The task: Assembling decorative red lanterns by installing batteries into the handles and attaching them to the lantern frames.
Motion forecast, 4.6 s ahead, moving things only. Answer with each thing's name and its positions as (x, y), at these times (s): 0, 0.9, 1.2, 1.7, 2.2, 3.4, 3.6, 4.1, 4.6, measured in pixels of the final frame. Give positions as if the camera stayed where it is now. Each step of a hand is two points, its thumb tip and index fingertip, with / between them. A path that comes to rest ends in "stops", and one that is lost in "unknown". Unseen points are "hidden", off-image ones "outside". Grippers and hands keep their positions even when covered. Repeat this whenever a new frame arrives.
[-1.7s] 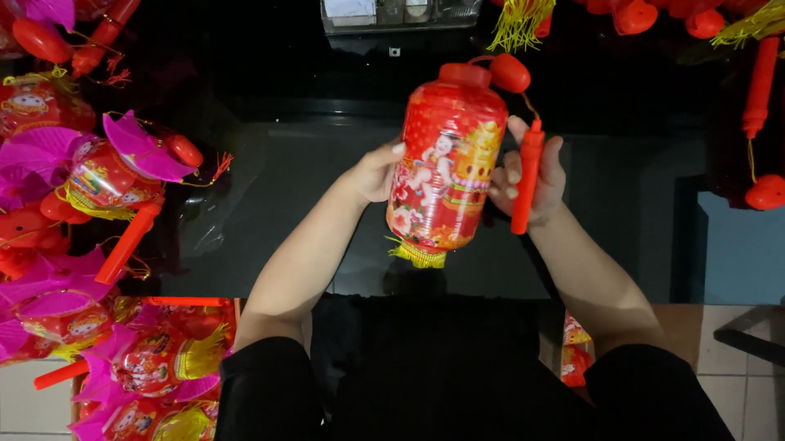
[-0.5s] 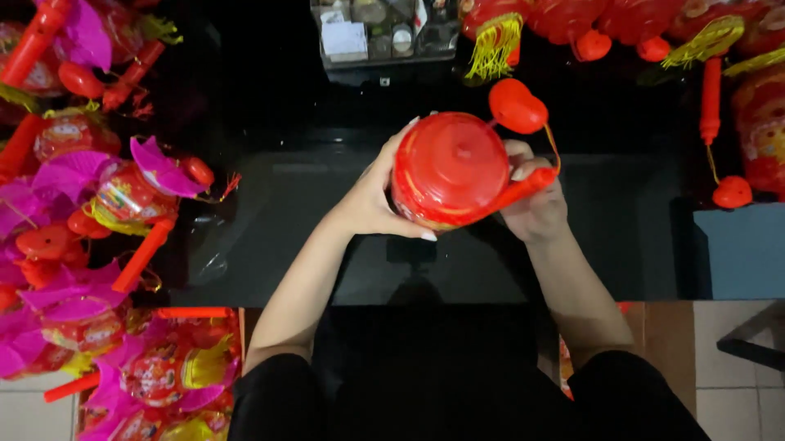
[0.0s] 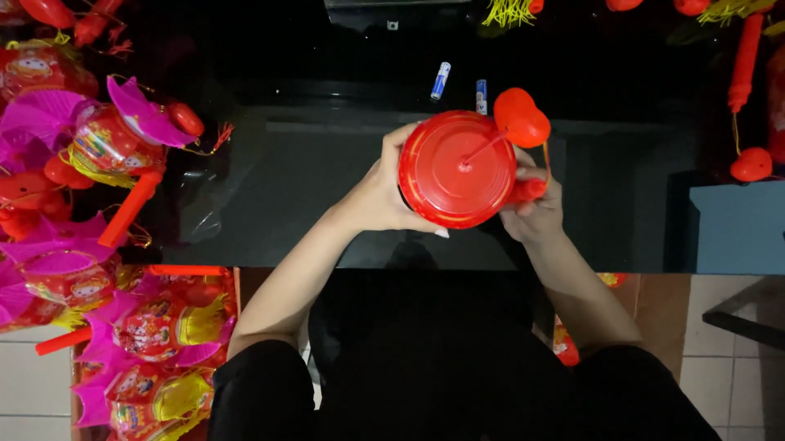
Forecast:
red printed lantern with yellow tassel: (456, 169) (447, 237) (437, 227) (420, 153) (354, 132) (315, 110) stops
red lantern handle tube: (526, 190) (525, 200) (506, 211) (500, 145) (496, 125) (470, 114) stops
left hand: (452, 239)/(430, 123) (434, 255)/(408, 285) (418, 255)/(420, 273) (432, 193)/(405, 137) (365, 139)/(306, 115) (435, 92)/(442, 79) (428, 90)/(436, 82) stops
right hand: (522, 209)/(514, 175) (498, 297)/(493, 297) (510, 278)/(481, 276) (513, 101)/(496, 86) (495, 119)/(495, 69) (492, 129)/(490, 127) (484, 133)/(493, 113) (496, 124)/(499, 145) (493, 127)/(498, 131)

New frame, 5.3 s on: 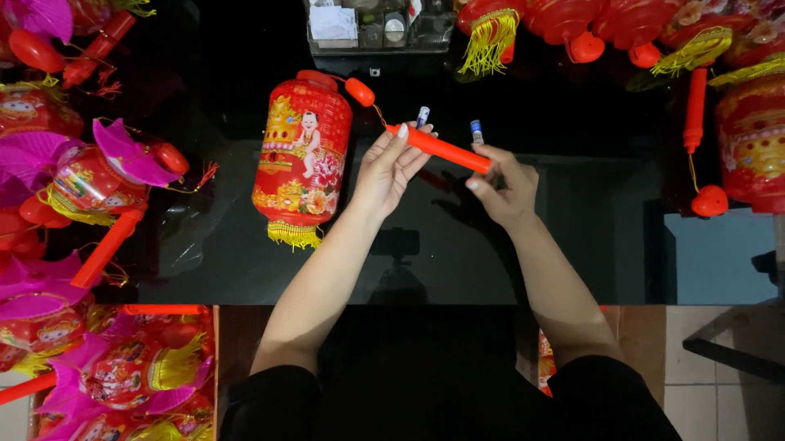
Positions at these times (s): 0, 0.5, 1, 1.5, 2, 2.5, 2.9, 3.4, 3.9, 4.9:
red lantern handle tube: (449, 152) (454, 154) (456, 157) (448, 160) (462, 142) (388, 149) (396, 154) (405, 157) stops
blue and white battery: (477, 134) (477, 134) (477, 134) (477, 134) (477, 134) (477, 134) (477, 134) hidden hidden (433, 129)
left hand: (405, 128)/(415, 121) (407, 133)/(417, 120) (408, 138)/(416, 124) (399, 132)/(409, 126) (389, 128)/(395, 133) (382, 130)/(378, 133) (388, 122)/(394, 140) (400, 128)/(401, 145) stops
right hand: (465, 177)/(476, 151) (478, 168)/(476, 152) (483, 164)/(475, 182) (462, 177)/(471, 160) (473, 168)/(487, 162) (439, 123)/(443, 117) (417, 129)/(420, 119) (430, 118)/(448, 103) (424, 132)/(432, 120) (435, 132)/(429, 122)

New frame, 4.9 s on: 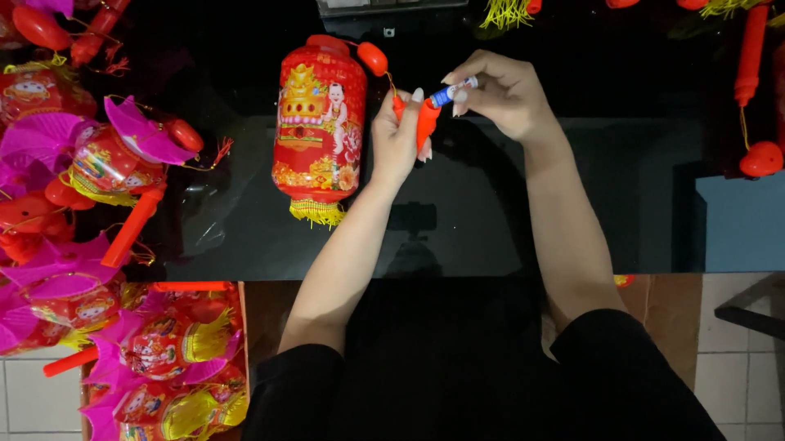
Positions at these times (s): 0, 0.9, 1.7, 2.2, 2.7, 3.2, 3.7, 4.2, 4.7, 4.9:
red lantern handle tube: (426, 125) (426, 115) (438, 125) (444, 121) (450, 121) (438, 118) (444, 123) (445, 125) (447, 131) (452, 135)
blue and white battery: (453, 91) (431, 83) (426, 97) hidden hidden hidden hidden hidden hidden hidden
left hand: (418, 94)/(415, 114) (408, 96)/(412, 99) (395, 82)/(407, 76) (412, 91)/(414, 90) (418, 96)/(416, 75) (418, 96)/(418, 74) (421, 99)/(419, 75) (421, 97)/(420, 75) (422, 98)/(422, 77) (423, 100)/(425, 80)
right hand: (453, 95)/(448, 84) (425, 117)/(423, 101) (439, 123)/(429, 93) (433, 128)/(438, 106) (438, 126)/(437, 105) (440, 118)/(437, 102) (440, 119)/(434, 111) (442, 117)/(437, 116) (442, 117)/(430, 119) (452, 110)/(431, 113)

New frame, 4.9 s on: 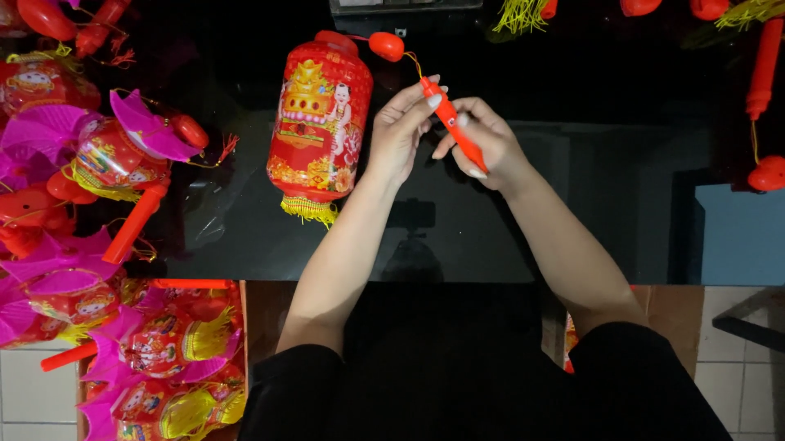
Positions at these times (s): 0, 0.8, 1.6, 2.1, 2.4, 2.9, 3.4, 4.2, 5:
right hand: (464, 113)/(442, 115) (452, 124)/(447, 114) (458, 120)/(439, 128) (453, 119)/(438, 124) (471, 110)/(441, 133) (469, 112)/(441, 138) (453, 122)/(440, 127) (452, 121)/(448, 148) (453, 120)/(452, 154)

